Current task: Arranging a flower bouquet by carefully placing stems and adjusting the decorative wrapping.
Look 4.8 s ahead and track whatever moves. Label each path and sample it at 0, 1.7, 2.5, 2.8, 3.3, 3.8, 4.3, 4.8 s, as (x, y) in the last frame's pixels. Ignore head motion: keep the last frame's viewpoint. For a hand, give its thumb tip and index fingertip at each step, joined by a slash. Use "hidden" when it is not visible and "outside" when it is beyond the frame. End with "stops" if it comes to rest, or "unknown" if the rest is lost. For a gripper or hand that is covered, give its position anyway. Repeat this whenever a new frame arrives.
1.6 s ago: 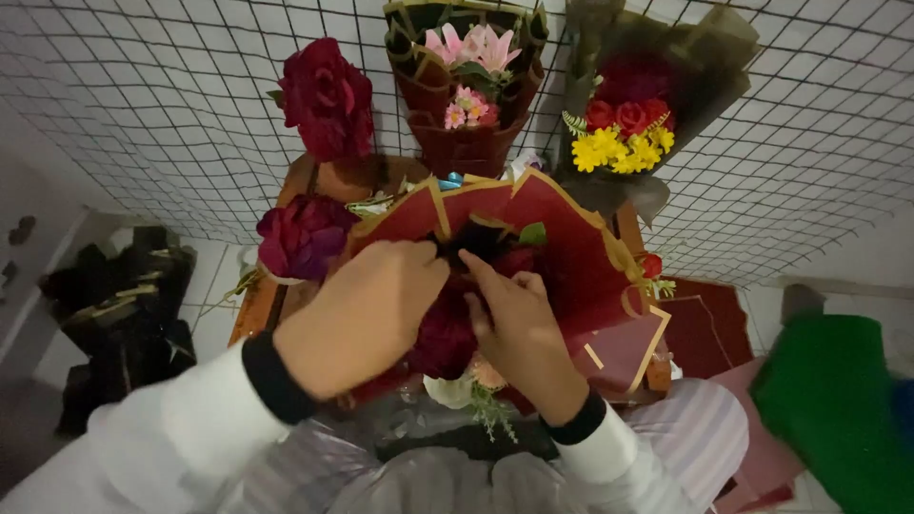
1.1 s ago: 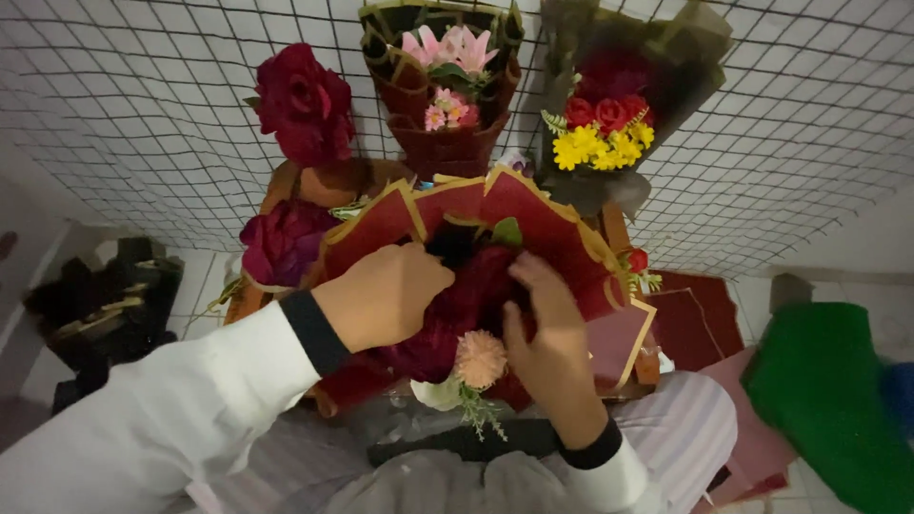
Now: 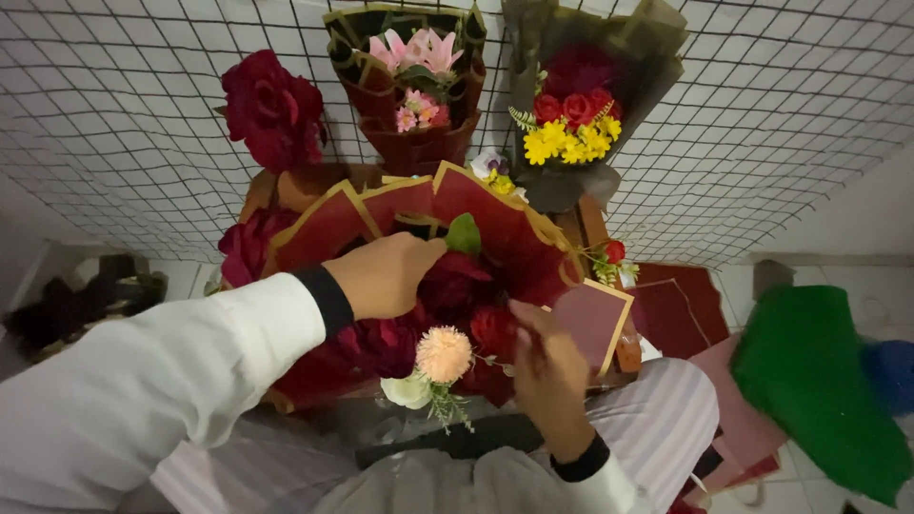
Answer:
flower bouquet in gold-edged red wrapping: (428, 293) (434, 274) (437, 283) (443, 284) (431, 276) stops
left hand: (409, 285)/(432, 267) (395, 363)/(385, 328) (393, 355)/(384, 321) stops
right hand: (522, 335)/(520, 306) (517, 325)/(521, 305) (524, 325)/(528, 309) (557, 348)/(574, 325) (495, 398)/(504, 384) (447, 416)/(447, 385) (471, 406)/(459, 383) (496, 365)/(505, 332)

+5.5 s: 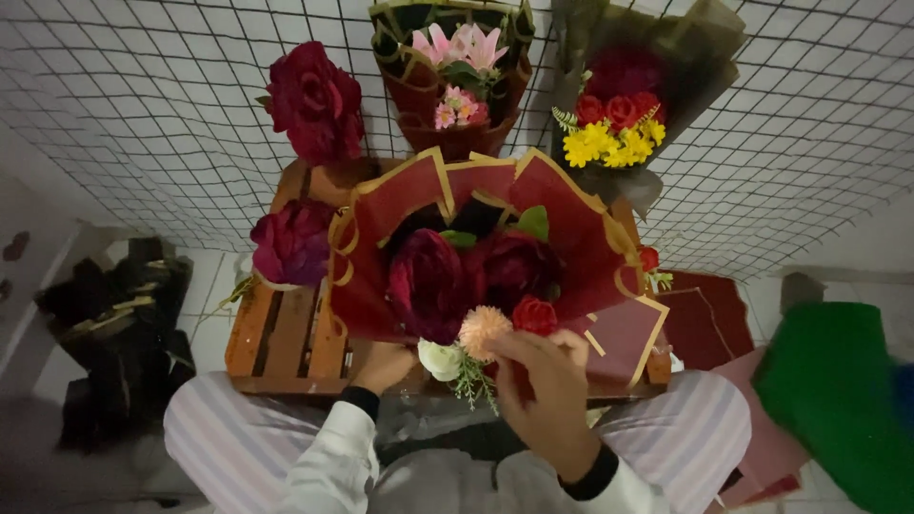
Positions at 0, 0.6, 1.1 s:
right hand: (504, 366)/(494, 342) (522, 344)/(526, 306) (496, 357)/(493, 341)

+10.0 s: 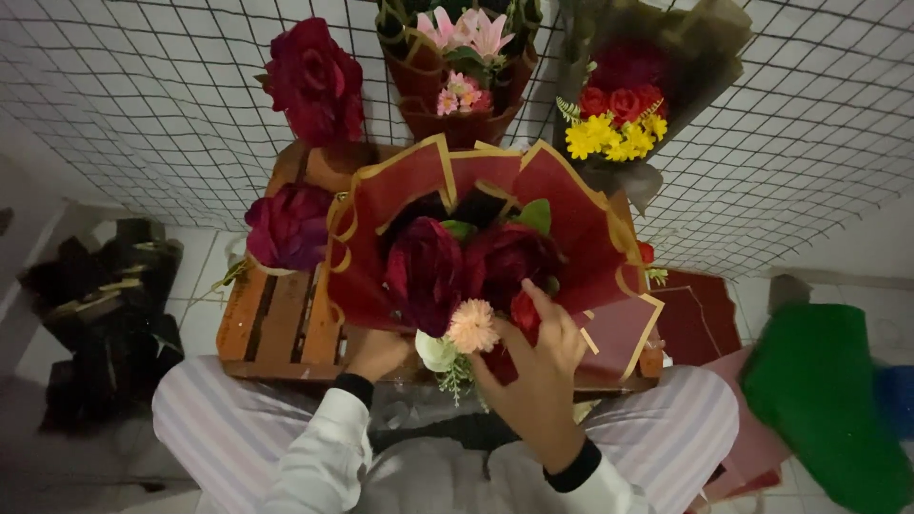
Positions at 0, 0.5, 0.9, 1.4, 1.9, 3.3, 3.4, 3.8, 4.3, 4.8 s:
left hand: (409, 339)/(410, 330) (383, 355)/(384, 353) (398, 325)/(400, 243) (491, 264)/(491, 232) (474, 259)/(484, 230) (479, 235)/(488, 239) (477, 234)/(485, 236) (474, 236)/(481, 234) (479, 245)/(482, 220) (470, 255)/(485, 227)
right hand: (475, 355)/(491, 321) (484, 360)/(493, 327) (484, 363)/(494, 330) (491, 366)/(500, 335) (521, 304)/(532, 258) (543, 242)/(522, 222) (548, 243)/(526, 224) (557, 250)/(538, 223) (556, 254)/(536, 220) (551, 255)/(533, 221)

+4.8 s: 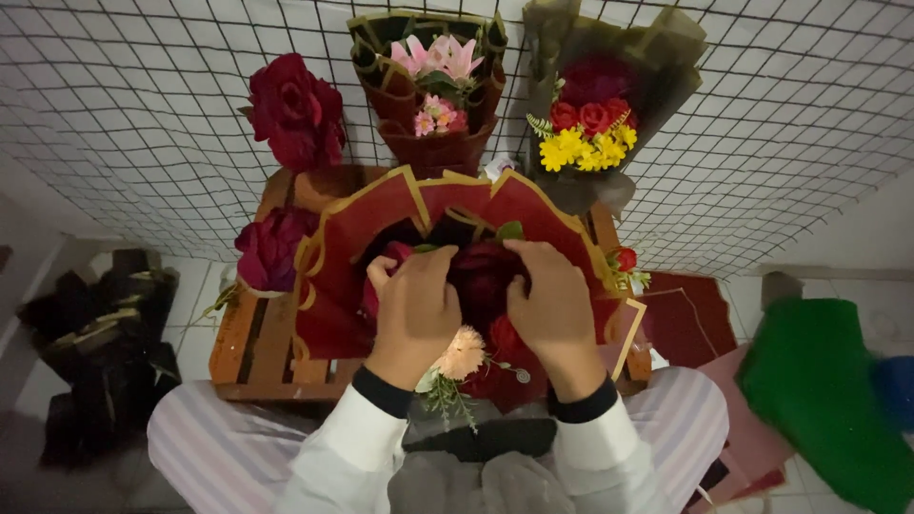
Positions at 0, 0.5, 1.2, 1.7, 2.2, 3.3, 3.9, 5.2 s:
flower bouquet in gold-edged red wrapping: (457, 283) (455, 279) (450, 272) (451, 274) (448, 272) (449, 279) (449, 287) (447, 301)
left hand: (445, 276)/(458, 247) (441, 276)/(458, 249) (473, 283)/(448, 236) (448, 275)/(450, 246) (437, 274)/(447, 245) (428, 289)/(451, 251) (442, 366)/(429, 308) (437, 390)/(414, 323)
right hand: (521, 272)/(503, 240) (514, 245)/(509, 227) (484, 353)/(491, 302) (483, 359)/(492, 312) (490, 350)/(503, 310) (483, 348)/(471, 316) (484, 351)/(475, 328) (455, 303)/(428, 266)

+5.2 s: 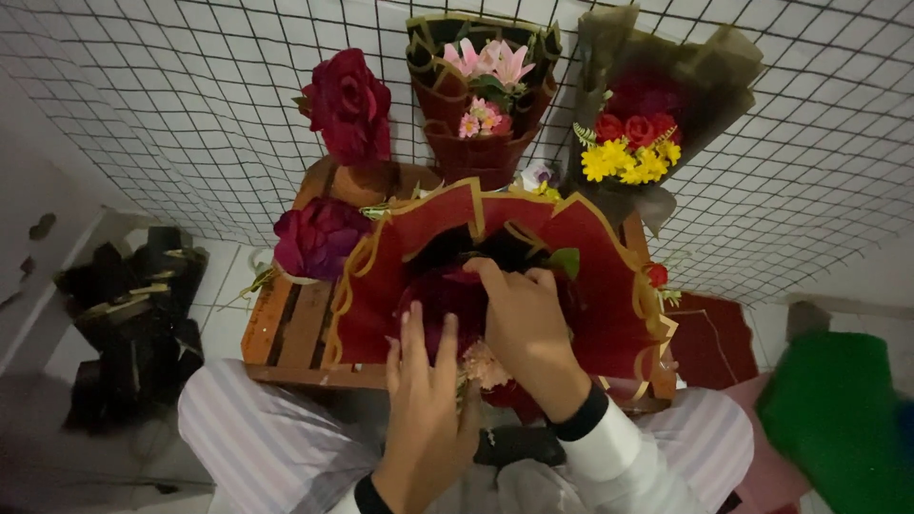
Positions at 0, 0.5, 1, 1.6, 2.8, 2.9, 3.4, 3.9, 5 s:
left hand: (472, 389)/(456, 321) (473, 369)/(425, 306) (481, 367)/(440, 302) (471, 358)/(412, 300) (442, 358)/(413, 304) (443, 357)/(412, 304) (433, 353)/(407, 303) (422, 364)/(413, 306) (428, 354)/(412, 301)
right hand: (496, 305)/(473, 264) (493, 305)/(475, 272) (469, 284)/(470, 272) (490, 286)/(480, 271) (501, 335)/(481, 317) (498, 343)/(477, 325) (485, 355)/(489, 362) (458, 334)/(474, 328) (484, 284)/(481, 263)

